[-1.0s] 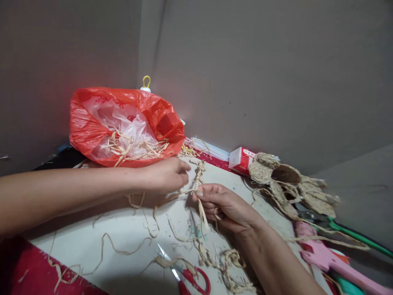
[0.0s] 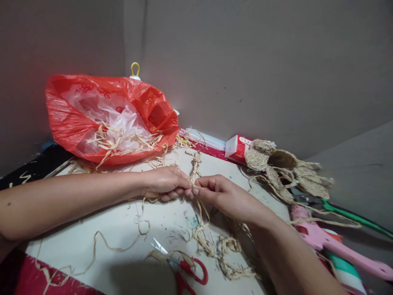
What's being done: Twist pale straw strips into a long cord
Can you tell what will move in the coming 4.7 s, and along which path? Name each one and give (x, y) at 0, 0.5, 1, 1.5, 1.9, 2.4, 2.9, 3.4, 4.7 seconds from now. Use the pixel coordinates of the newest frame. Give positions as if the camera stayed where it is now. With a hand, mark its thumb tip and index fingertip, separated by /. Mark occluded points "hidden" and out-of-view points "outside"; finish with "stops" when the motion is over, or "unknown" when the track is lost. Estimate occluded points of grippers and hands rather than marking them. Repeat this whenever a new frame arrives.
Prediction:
twisted pale straw cord: (192, 181) (191, 182) (192, 181) (192, 179) (192, 171) (191, 177) (191, 182) (193, 181) (189, 183)
left hand: (194, 190)/(190, 193) (192, 188)/(189, 196) (195, 187)/(183, 193) (200, 186)/(193, 194) (199, 183)/(193, 195) (191, 186)/(187, 194) (185, 194)/(183, 204) (190, 204)/(193, 199) (192, 194)/(186, 201)
right hand: (189, 192)/(194, 200) (195, 192)/(205, 204) (189, 198)/(189, 211) (184, 259)/(201, 280) (186, 171)/(191, 192) (188, 182)/(200, 200) (187, 187)/(192, 202) (187, 190)/(201, 207) (187, 193)/(185, 205)

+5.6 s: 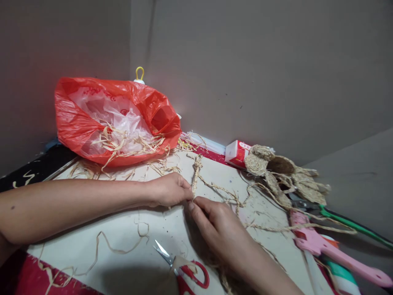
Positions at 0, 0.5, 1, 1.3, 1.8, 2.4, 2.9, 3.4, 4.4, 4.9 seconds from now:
red-handled scissors: (176, 266) (170, 264) (176, 282) stops
left hand: (193, 197)/(188, 203) (202, 199)/(198, 205) (203, 195)/(197, 202) (200, 197)/(198, 206) (194, 203)/(196, 212) (195, 209)/(194, 218) (194, 192)/(189, 202) (196, 200)/(188, 206) (211, 202)/(199, 207) (204, 197)/(199, 205)
right hand: (190, 204)/(192, 221) (177, 248)/(182, 262) (197, 185)/(198, 205) (198, 189)/(207, 212) (193, 193)/(203, 211) (192, 193)/(203, 211) (192, 193)/(192, 205) (187, 200)/(189, 213) (184, 226)/(184, 236) (215, 179)/(211, 191)

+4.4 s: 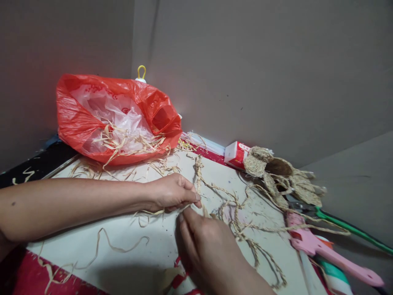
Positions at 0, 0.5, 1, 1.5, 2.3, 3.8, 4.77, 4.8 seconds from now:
left hand: (211, 201)/(199, 206) (204, 196)/(199, 204) (199, 202)/(196, 211) (193, 205)/(191, 218) (190, 194)/(188, 202) (197, 198)/(188, 204) (207, 197)/(189, 197) (208, 197)/(189, 196)
right hand: (183, 225)/(184, 235) (215, 179)/(211, 190) (197, 193)/(204, 213) (190, 194)/(203, 214) (191, 193)/(192, 205) (189, 196)/(186, 207) (189, 207)/(190, 224) (189, 207)/(190, 222)

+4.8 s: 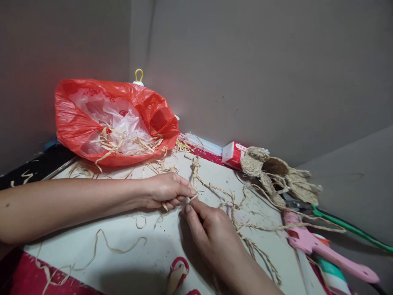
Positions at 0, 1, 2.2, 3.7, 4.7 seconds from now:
loose pale straw strips: hidden hidden hidden (151, 141) (166, 176)
left hand: (204, 196)/(186, 196) (207, 186)/(197, 196) (200, 193)/(190, 203) (148, 137)/(147, 141) (164, 184)/(166, 185)

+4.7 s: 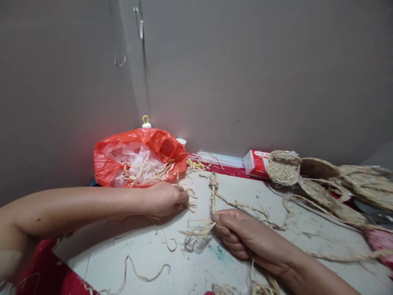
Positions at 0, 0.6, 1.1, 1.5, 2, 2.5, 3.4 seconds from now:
loose pale straw strips: (183, 200) (170, 174) (154, 197) (156, 210) (156, 203) (157, 212) (165, 224)
left hand: (181, 207)/(184, 208) (168, 175)/(167, 172) (157, 170)/(165, 157) (147, 213)/(148, 217) (162, 171)/(158, 181) (158, 185)/(155, 195) (153, 215)/(163, 224)

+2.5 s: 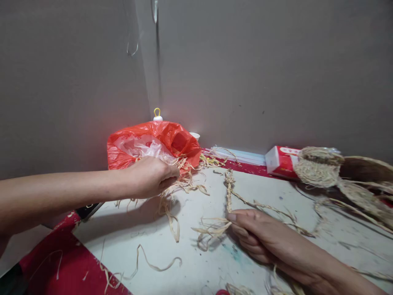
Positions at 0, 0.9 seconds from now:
loose pale straw strips: (168, 205) (176, 218)
left hand: (170, 179)/(167, 188) (165, 208)/(174, 217)

